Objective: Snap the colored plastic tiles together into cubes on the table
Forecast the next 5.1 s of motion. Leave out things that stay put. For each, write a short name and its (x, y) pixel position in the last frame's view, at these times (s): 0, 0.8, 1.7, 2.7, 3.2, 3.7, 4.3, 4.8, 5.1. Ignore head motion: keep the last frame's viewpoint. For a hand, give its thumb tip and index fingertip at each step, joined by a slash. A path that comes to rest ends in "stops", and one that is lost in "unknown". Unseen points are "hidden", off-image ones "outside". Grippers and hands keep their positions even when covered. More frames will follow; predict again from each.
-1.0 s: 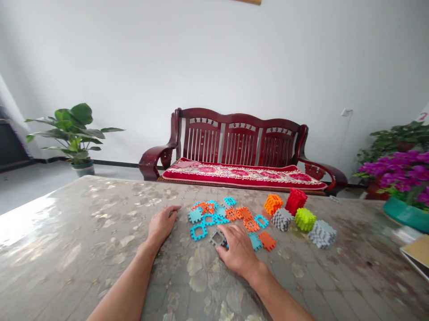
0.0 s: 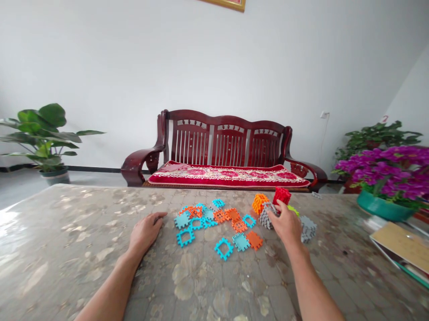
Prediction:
orange window tile: (239, 226) hidden (220, 230) stops
left hand: (160, 220)/(165, 215) (174, 220)/(180, 214) (176, 230)/(180, 224) (177, 230)/(179, 220) stops
right hand: (270, 211)/(275, 202) (220, 221)/(216, 211) (216, 212)/(218, 209) (270, 212)/(276, 203) (267, 211)/(277, 201) (268, 221)/(282, 210) (263, 221)/(282, 210) (271, 224)/(287, 215) (270, 224)/(288, 216)

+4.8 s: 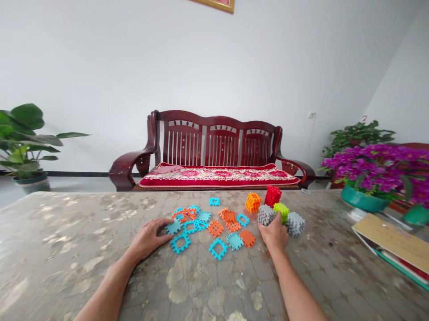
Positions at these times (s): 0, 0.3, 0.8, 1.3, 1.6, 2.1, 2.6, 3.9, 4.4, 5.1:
blue square frame tile: (218, 250) (218, 250) (218, 250) (198, 252) (193, 255) stops
solid teal tile: (235, 242) (235, 242) (235, 242) (211, 238) (207, 240) stops
solid orange tile: (247, 238) (247, 238) (247, 238) (225, 238) (220, 237) stops
blue arch frame tile: (243, 220) (243, 220) (243, 220) (243, 220) (243, 220) (243, 220) (243, 220) (243, 220) (236, 219) (230, 218)
orange window tile: (215, 229) (215, 229) (215, 229) (208, 224) (200, 224) stops
left hand: (172, 235)/(173, 224) (171, 233)/(172, 223) (169, 233)/(172, 214) (170, 235)/(172, 219) stops
right hand: (263, 221)/(278, 212) (263, 222)/(279, 213) (264, 238)/(263, 228) (237, 235)/(229, 228) (232, 221)/(234, 213) (242, 217)/(236, 213) (239, 217)/(234, 214) (234, 214)/(232, 209) (222, 213)/(217, 203) (230, 224)/(230, 222)

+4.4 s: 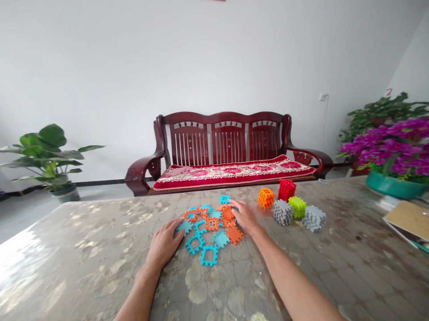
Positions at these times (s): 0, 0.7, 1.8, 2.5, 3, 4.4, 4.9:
blue arch frame tile: (243, 218) (244, 217) hidden hidden (254, 211) hidden hidden
blue open frame tile: hidden (233, 210) (234, 208) (238, 208) (233, 215) (252, 210) (251, 209)
left hand: (182, 229)/(184, 220) (182, 229)/(185, 220) (184, 229)/(183, 217) (186, 221)/(189, 216) stops
right hand: (234, 211)/(228, 200) (244, 221)/(244, 219) (240, 216)/(234, 213) (243, 206)/(242, 208) (237, 219)/(234, 211) (253, 213)/(256, 207) (251, 212)/(255, 203)

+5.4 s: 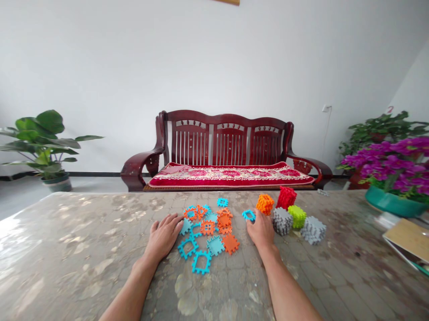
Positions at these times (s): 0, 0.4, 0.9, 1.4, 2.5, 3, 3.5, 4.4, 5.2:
blue window tile: (223, 202) (223, 202) (223, 202) (221, 203) (248, 214) stops
right hand: (250, 219)/(254, 211) (250, 219)/(254, 212) (231, 210)/(231, 201) (223, 205)/(223, 197) (248, 216)/(254, 211) (248, 216)/(256, 209) (248, 218)/(255, 209) (247, 215)/(246, 207) (209, 231)/(211, 220)

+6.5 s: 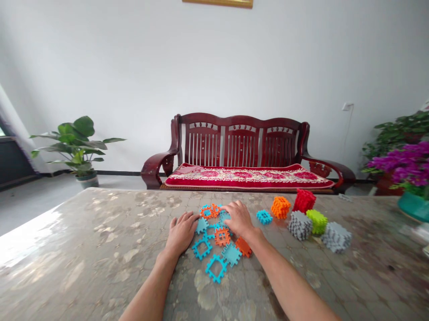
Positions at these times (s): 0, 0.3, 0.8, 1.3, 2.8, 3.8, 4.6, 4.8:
solid pale blue tile: (225, 217) (231, 217) (233, 217) hidden (234, 219) stops
blue open frame tile: (206, 213) (206, 213) (206, 213) (206, 213) (243, 219) (265, 213) stops
right hand: (227, 219)/(221, 210) (239, 218)/(232, 218) (240, 214)/(232, 207) (223, 215)/(217, 202) (243, 224)/(248, 209) (264, 216)/(272, 207) (263, 219)/(272, 209) (263, 220)/(271, 209)

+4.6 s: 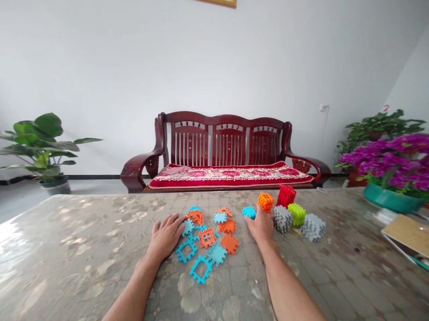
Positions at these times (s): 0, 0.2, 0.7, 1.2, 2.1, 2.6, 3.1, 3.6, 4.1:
solid bright blue tile: (194, 210) (194, 210) (194, 210) (194, 210) (199, 205) (232, 218) (240, 212) (250, 210) (250, 210)
right hand: (249, 216)/(257, 205) (249, 216)/(256, 206) (236, 216)/(231, 209) (205, 210)/(201, 205) (208, 204)/(199, 204) (239, 227)/(232, 217) (241, 218)/(241, 209) (251, 214)/(256, 205) (251, 216)/(257, 205)

